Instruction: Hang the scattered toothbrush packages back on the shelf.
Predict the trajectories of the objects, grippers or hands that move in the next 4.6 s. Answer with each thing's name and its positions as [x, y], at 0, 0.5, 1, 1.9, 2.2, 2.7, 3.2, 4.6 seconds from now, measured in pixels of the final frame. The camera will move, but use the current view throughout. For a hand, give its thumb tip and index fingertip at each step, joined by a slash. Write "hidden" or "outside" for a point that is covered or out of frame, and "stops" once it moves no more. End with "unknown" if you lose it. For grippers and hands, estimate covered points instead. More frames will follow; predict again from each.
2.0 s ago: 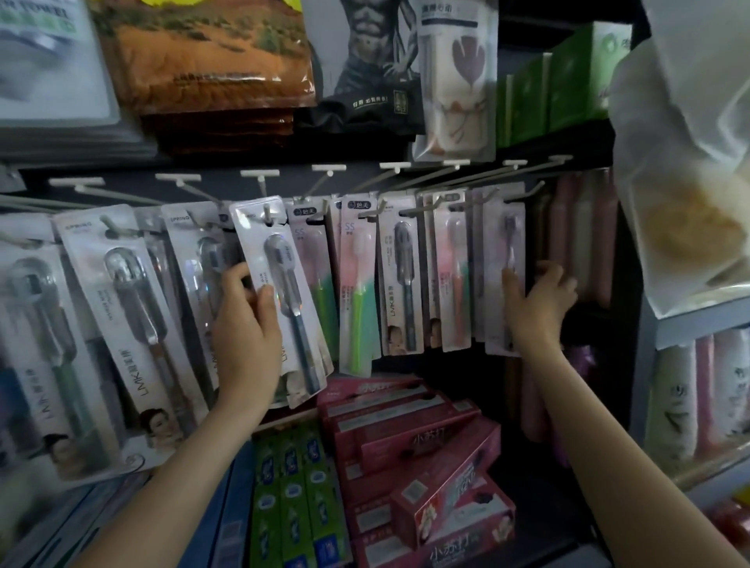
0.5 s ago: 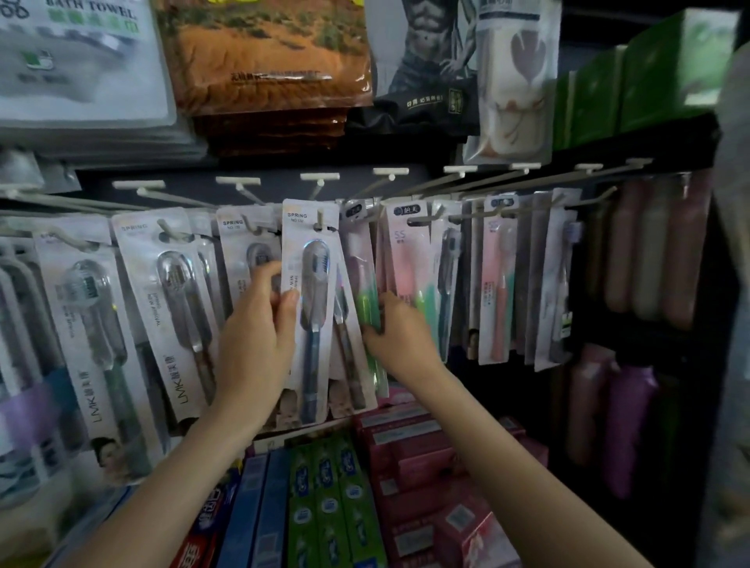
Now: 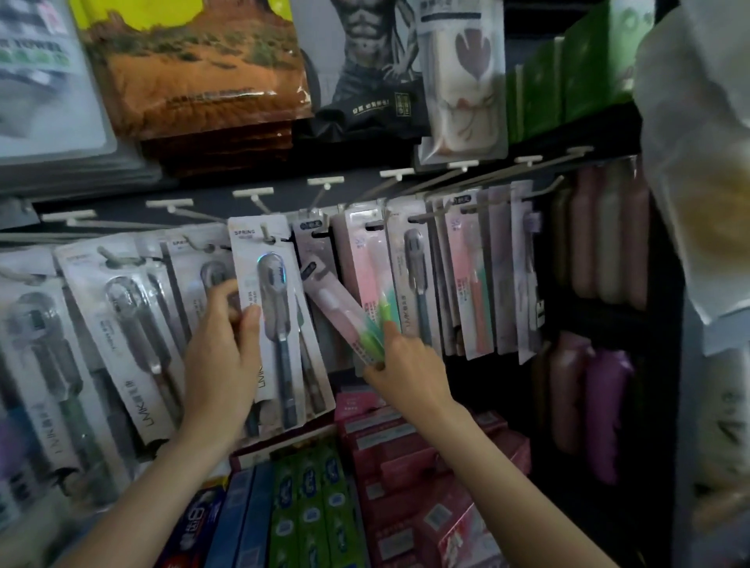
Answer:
green toothbrush in pink pack: [346, 314] [416, 288] [384, 310] [384, 299] [378, 302] [343, 303] stops
blue toothbrush in white LMK pack: [272, 322] [273, 324] [268, 326] [273, 325] [273, 324] [283, 319] [270, 324] [237, 321]
coral toothbrush in pink and teal pack: [319, 263] [319, 263] [319, 263] [319, 263] [319, 263] [319, 263] [319, 263] [311, 319]
left hand: [261, 302]/[252, 279] [261, 303]/[245, 277] [258, 304]/[244, 276] [258, 305]/[247, 281] [258, 306]/[249, 279] [263, 361]/[262, 333] [262, 365]/[248, 328] [232, 363]/[203, 316]
right hand: [369, 355]/[380, 325] [403, 324]/[420, 291] [359, 343]/[362, 321] [396, 306]/[397, 285] [415, 317]/[409, 311] [385, 336]/[386, 330] [253, 396]/[291, 336] [307, 351]/[318, 331]

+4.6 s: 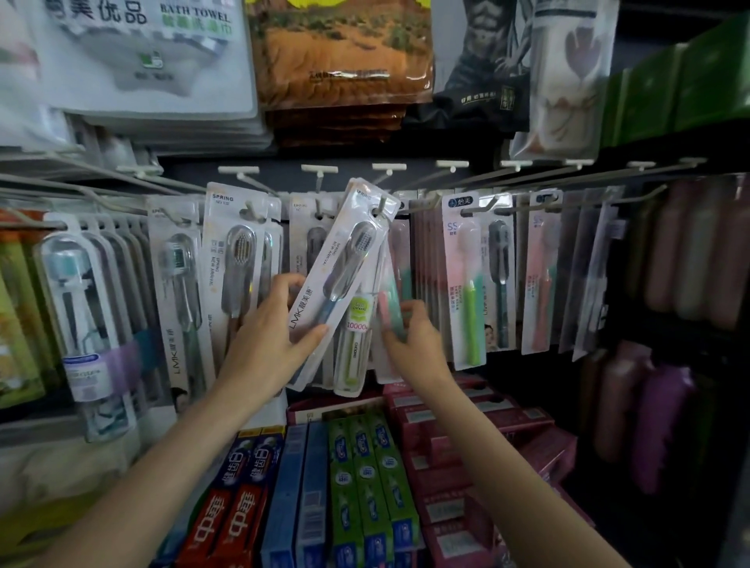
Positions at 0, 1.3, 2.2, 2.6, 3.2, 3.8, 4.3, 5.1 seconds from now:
blue toothbrush in white LMK pack: [337, 285] [338, 276] [409, 296] [425, 258] [389, 300] [388, 305] [350, 286] [316, 302]
brown toothbrush in white LMK pack: hidden hidden [354, 304] [341, 312] [330, 312] [335, 321] [313, 322] hidden
green toothbrush in clear case: [357, 316] [357, 316] [357, 316] [357, 316] [357, 316] [357, 316] [357, 316] [365, 301]
coral toothbrush in pink and teal pack: [395, 293] [418, 284] [404, 272] [398, 267] stops
left hand: [330, 321]/[308, 275] [324, 317]/[305, 275] [360, 312]/[369, 305] [339, 332]/[349, 312] [330, 332]/[336, 309] [337, 315]/[342, 306] [309, 319]/[306, 290] [312, 319]/[295, 290]
right hand: [384, 323]/[394, 306] [432, 307]/[442, 278] [402, 288]/[405, 230] [417, 251]/[397, 199] [398, 292]/[362, 248] [383, 289]/[362, 253] [355, 271]/[352, 230] [346, 288]/[372, 266]

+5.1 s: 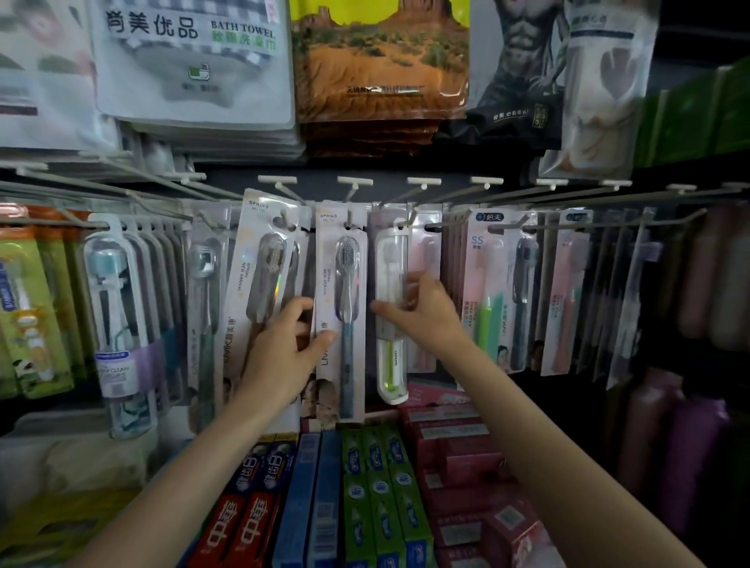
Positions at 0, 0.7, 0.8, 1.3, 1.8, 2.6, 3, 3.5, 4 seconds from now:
green toothbrush in clear case: [391, 314] [353, 290] [256, 307] outside [21, 356] [151, 328] [171, 294] [186, 319] [186, 319]
left hand: [335, 328]/[319, 298] [317, 350]/[316, 310] [274, 346]/[279, 317] [15, 319]/outside [103, 293]/[70, 235] [166, 277]/[148, 220] [189, 312]/[173, 255] [261, 334]/[266, 279] [333, 333]/[309, 291]
right hand: [370, 299]/[396, 278] [360, 296]/[369, 246] [307, 324]/[314, 238] [87, 350]/[110, 286] [183, 320]/[163, 285] [241, 306]/[216, 291] [306, 310]/[283, 299] [339, 339]/[371, 300] [326, 393]/[340, 362]

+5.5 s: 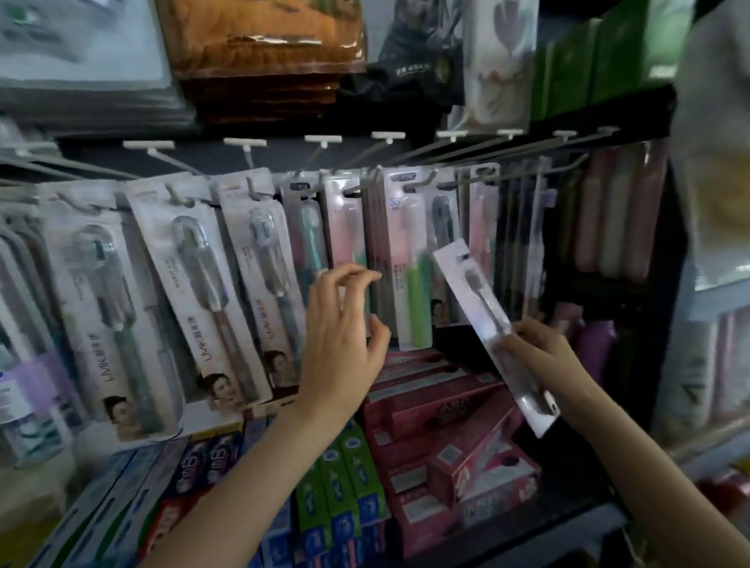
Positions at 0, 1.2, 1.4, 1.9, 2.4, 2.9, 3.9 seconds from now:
white toothbrush in pale pink pack: [496, 336] [553, 321] [532, 314] [548, 338] [547, 345] [559, 343] [556, 334]
coral toothbrush in pink pack: [483, 228] [498, 274] [436, 279] [425, 257] stops
left hand: [371, 312]/[376, 272] [487, 286]/[484, 291] [422, 285]/[421, 284] [413, 257]/[406, 248] [488, 291]/[485, 267] [489, 279]/[483, 260] [489, 257]/[490, 232]
right hand: [498, 337]/[499, 341] [546, 328]/[550, 308] [525, 322]/[528, 302] [540, 334]/[549, 310] [539, 341]/[544, 318] [549, 340]/[555, 318] [551, 332]/[555, 308]

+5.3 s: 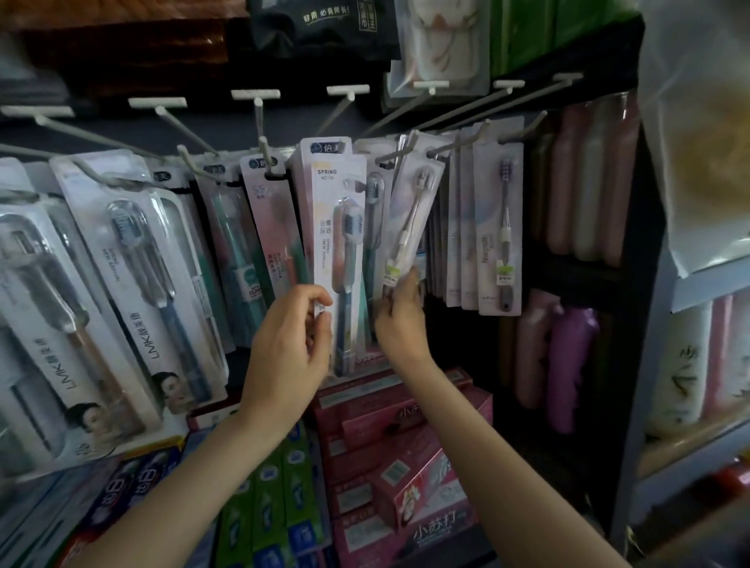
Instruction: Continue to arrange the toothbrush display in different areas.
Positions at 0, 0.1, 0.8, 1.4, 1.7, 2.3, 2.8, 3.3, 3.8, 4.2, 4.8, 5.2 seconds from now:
white toothbrush in pale pink pack: [408, 228] [406, 230] [429, 225] [425, 237] [493, 233] [444, 219] [444, 219] [444, 219] [444, 219] hidden hidden hidden
blue toothbrush in white LMK pack: [340, 265] [341, 262] [332, 276] [335, 273] [341, 272] [343, 275] [335, 273] [333, 279] [348, 267] [329, 314] [349, 280] [346, 263]
toothbrush in clear case with blue label: hidden [415, 237] [415, 237] [415, 237] [415, 237] [415, 237] [405, 216] [417, 228] [387, 280] [398, 304] [390, 269] [409, 259]
left hand: [327, 311]/[332, 303] [325, 309]/[328, 298] [317, 318]/[321, 308] [318, 317]/[322, 306] [322, 320]/[326, 307] [324, 320]/[329, 308] [315, 313]/[315, 305] [313, 320]/[318, 311] [322, 315]/[327, 303] [303, 362]/[299, 346] [337, 309]/[302, 247] [333, 291]/[305, 220]
right hand: [382, 299]/[413, 263] [380, 307]/[407, 266] [428, 265]/[445, 246] [408, 245]/[443, 217] [476, 246]/[493, 221] [436, 242]/[441, 209] [404, 243]/[442, 211] [403, 258]/[436, 226] [374, 305]/[419, 264] [383, 350]/[442, 268] [372, 320]/[418, 240] [391, 312]/[431, 236]

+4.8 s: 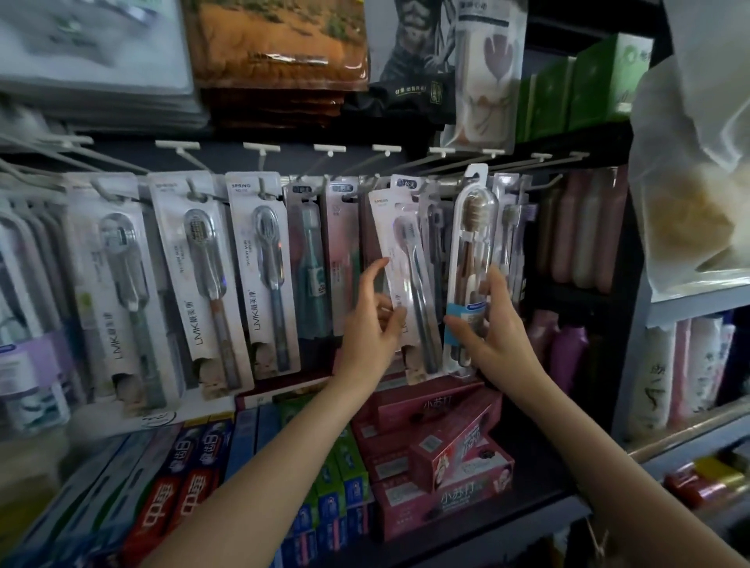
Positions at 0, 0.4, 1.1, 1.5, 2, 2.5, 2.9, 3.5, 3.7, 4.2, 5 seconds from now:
toothbrush in clear case with blue label: [470, 272] [477, 268] [63, 324] outside outside outside outside stops
teal toothbrush in clear pack: [311, 260] [311, 260] [311, 260] [311, 260] [311, 260] [311, 260] [311, 260] [311, 260] [314, 260] [348, 263] outside
left hand: [404, 304]/[384, 255] [399, 291]/[385, 236] [84, 314]/[2, 248] outside outside outside outside [236, 305]/[230, 257] [241, 292]/[214, 226] [217, 312]/[208, 249] outside
right hand: [441, 311]/[473, 257] [451, 307]/[480, 256] [92, 389]/[95, 275] [19, 211]/[6, 135] [48, 225]/outside [62, 233]/[4, 148] [123, 299]/[71, 228] [299, 336]/[308, 317] [313, 298]/[326, 277] [330, 291]/[335, 276] outside

